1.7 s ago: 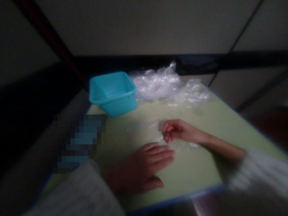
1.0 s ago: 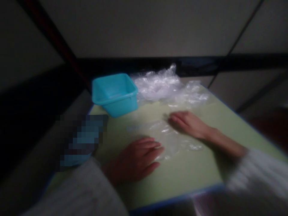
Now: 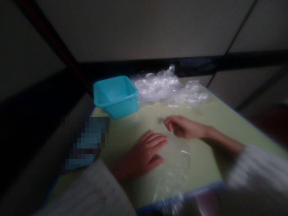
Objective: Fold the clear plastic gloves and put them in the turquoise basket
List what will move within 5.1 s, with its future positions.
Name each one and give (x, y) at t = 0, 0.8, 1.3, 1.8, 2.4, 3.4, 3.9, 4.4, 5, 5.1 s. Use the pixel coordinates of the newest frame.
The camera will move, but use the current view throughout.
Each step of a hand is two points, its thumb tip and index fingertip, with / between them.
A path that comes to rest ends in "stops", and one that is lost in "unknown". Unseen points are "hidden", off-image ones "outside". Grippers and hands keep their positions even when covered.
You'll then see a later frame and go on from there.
clear plastic glove: (170, 163) (171, 164) (172, 164) (171, 162) (172, 158) (160, 148) (163, 146) (163, 147) (162, 149) (162, 149)
left hand: (163, 160)/(170, 145) (165, 165)/(172, 146) (166, 165)/(172, 145) (168, 164)/(172, 144) (158, 161)/(164, 153) (141, 130)/(141, 125) (154, 149)/(156, 128) (157, 159)/(160, 133) (154, 150)/(162, 133) (157, 155)/(163, 135)
right hand: (178, 131)/(167, 128) (176, 133)/(164, 129) (175, 132)/(164, 127) (173, 135)/(164, 129) (175, 128)/(163, 123) (179, 122)/(168, 114) (171, 138)/(160, 122) (172, 150)/(160, 126) (188, 184)/(187, 183) (189, 184)/(188, 184)

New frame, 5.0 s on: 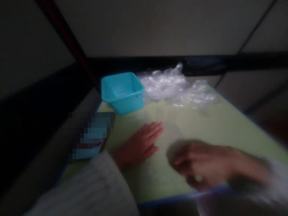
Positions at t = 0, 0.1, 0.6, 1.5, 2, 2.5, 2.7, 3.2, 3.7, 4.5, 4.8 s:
clear plastic glove: (166, 147) (165, 148) (165, 147) (169, 140) (169, 140) (169, 139) (169, 136) (165, 123) (164, 128) stops
left hand: (158, 148)/(166, 131) (160, 153)/(167, 133) (160, 153)/(167, 134) unknown
right hand: (191, 184)/(189, 182) (191, 184)/(190, 184) (195, 172)/(192, 178) (205, 158)/(201, 148) (188, 142)/(181, 139) (188, 138)/(183, 139) (188, 137)/(184, 138) (182, 129)/(184, 134) (180, 128)/(179, 120) (182, 128)/(180, 117) (183, 128)/(182, 116)

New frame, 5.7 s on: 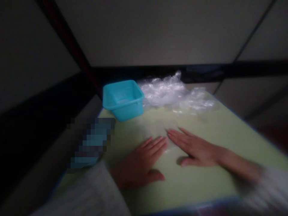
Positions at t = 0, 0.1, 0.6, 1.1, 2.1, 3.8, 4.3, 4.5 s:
clear plastic glove: (163, 135) (163, 134) (162, 135) (163, 135) (163, 137) (171, 152) (162, 141) (163, 145)

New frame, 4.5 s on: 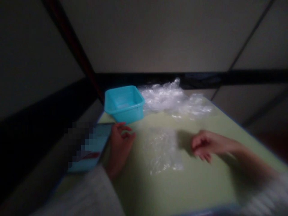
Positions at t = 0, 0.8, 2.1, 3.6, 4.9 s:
left hand: (134, 132)/(124, 124) (179, 204)/(187, 167) (169, 159)/(168, 134) (145, 142)/(149, 137) (145, 143)/(150, 140)
right hand: (192, 155)/(197, 158) (178, 152)/(170, 132) (172, 163)/(167, 132) (184, 169)/(188, 174) (185, 161)/(178, 159)

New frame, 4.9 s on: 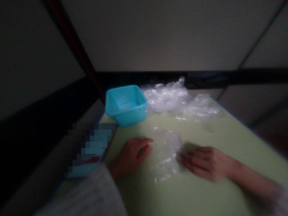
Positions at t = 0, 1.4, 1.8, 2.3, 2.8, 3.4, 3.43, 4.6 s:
clear plastic glove: (166, 154) (166, 136) (166, 138) (163, 140) (164, 140) (161, 138) stops
left hand: (149, 146)/(154, 143) (145, 136)/(150, 133) (150, 140)/(148, 129) (140, 135)/(138, 122) (164, 166)/(167, 145) (169, 179)/(174, 148) (170, 180)/(174, 149) (170, 189)/(175, 154)
right hand: (192, 168)/(184, 165) (185, 139)/(186, 130) (183, 139)/(185, 130) (184, 152)/(187, 143) (191, 143)/(189, 145) (187, 163)/(177, 151) (187, 163)/(177, 151) (185, 165)/(175, 150)

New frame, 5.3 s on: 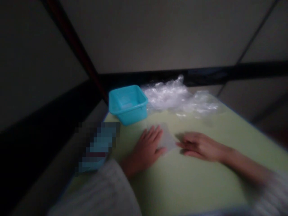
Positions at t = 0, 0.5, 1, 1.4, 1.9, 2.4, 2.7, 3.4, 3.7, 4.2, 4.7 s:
left hand: (165, 149)/(164, 132) (164, 149)/(160, 128) (161, 149)/(170, 142) (162, 150)/(170, 143) (163, 150)/(170, 142) (162, 151)/(170, 141) (163, 151)/(170, 142) (161, 152)/(164, 135) (155, 141)/(155, 127) (155, 145)/(158, 134) (171, 177)/(177, 149)
right hand: (184, 155)/(176, 146) (187, 155)/(179, 146) (180, 170)/(170, 158) (180, 169)/(167, 154) (180, 169)/(167, 152) (177, 169)/(165, 157) (178, 171)/(165, 166) (183, 169)/(170, 154) (183, 170)/(170, 154) (184, 153)/(176, 151) (181, 148)/(183, 151)

